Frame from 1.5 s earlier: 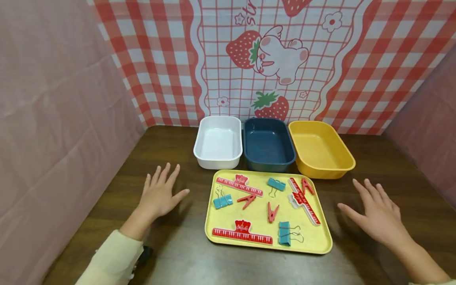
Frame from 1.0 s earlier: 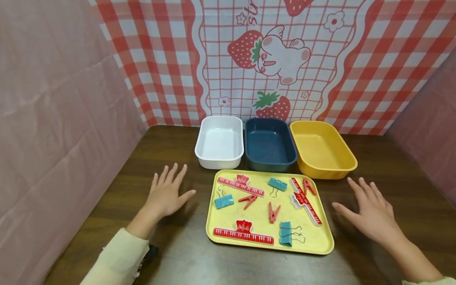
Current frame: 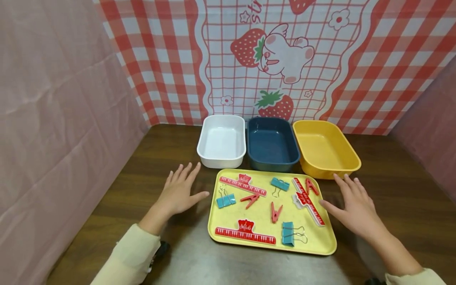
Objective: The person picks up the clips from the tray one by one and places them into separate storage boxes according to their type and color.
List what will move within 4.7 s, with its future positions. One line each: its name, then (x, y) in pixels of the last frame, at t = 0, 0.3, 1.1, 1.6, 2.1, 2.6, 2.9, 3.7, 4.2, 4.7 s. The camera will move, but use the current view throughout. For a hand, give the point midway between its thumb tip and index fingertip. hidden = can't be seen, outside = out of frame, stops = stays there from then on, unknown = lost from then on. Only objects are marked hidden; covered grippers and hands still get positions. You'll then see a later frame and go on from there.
right hand: (331, 186) (326, 186) (318, 190) (314, 192) (310, 192) (308, 195) (306, 196) (303, 199) stops

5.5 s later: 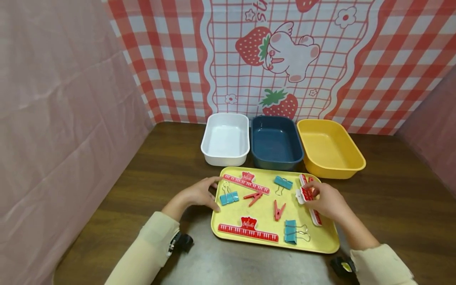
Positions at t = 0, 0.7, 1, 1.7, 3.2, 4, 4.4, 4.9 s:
red piano-key clip: (310, 199) (312, 196) (317, 195) (323, 193) (327, 184) (331, 179) (331, 177) (332, 170)
right hand: (307, 197) (310, 193) (315, 192) (320, 190) (325, 181) (329, 175) (330, 172) (331, 165)

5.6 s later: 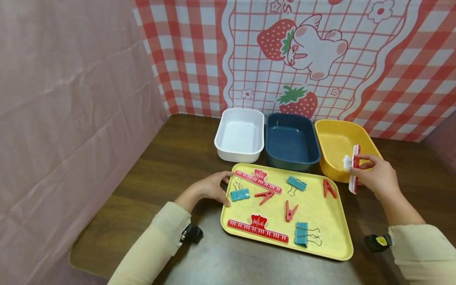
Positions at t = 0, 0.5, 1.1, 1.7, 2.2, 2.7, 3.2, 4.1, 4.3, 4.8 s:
red piano-key clip: (353, 168) (353, 165) (356, 159) (356, 155) (357, 153) (343, 158) stops
right hand: (354, 163) (354, 160) (359, 155) (360, 149) (361, 149) (359, 144) (357, 143) (353, 149) (353, 150) (351, 154)

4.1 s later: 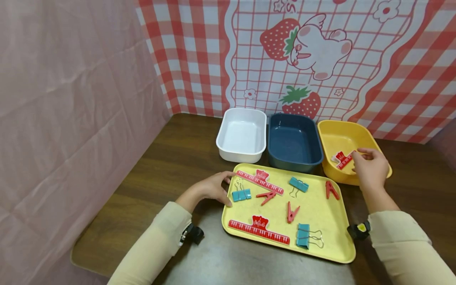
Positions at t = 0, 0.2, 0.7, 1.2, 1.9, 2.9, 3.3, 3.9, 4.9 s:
right hand: (356, 150) (357, 151) (354, 155) (343, 157) (332, 157) (311, 157) (302, 157) (292, 159) (276, 166)

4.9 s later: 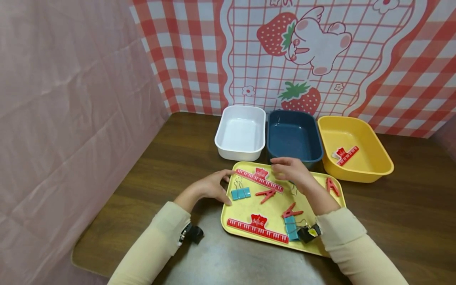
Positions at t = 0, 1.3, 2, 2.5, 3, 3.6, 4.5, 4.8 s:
red piano-key clip: (260, 179) (261, 179) (263, 178) (266, 176) (270, 177) (275, 178) (291, 180) (295, 181)
right hand: (275, 164) (271, 172) (273, 171) (277, 170) (281, 171) (288, 172) (305, 174) (309, 175)

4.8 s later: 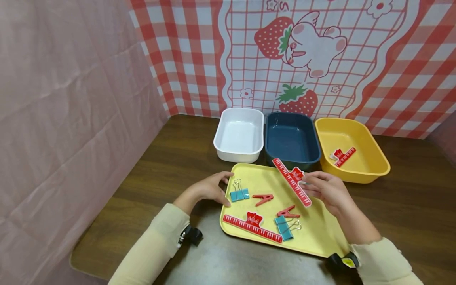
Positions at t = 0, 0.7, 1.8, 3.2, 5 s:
red piano-key clip: (293, 181) (305, 182) (323, 176) (343, 164) (351, 149)
right hand: (307, 176) (320, 177) (338, 172) (358, 164) (365, 146)

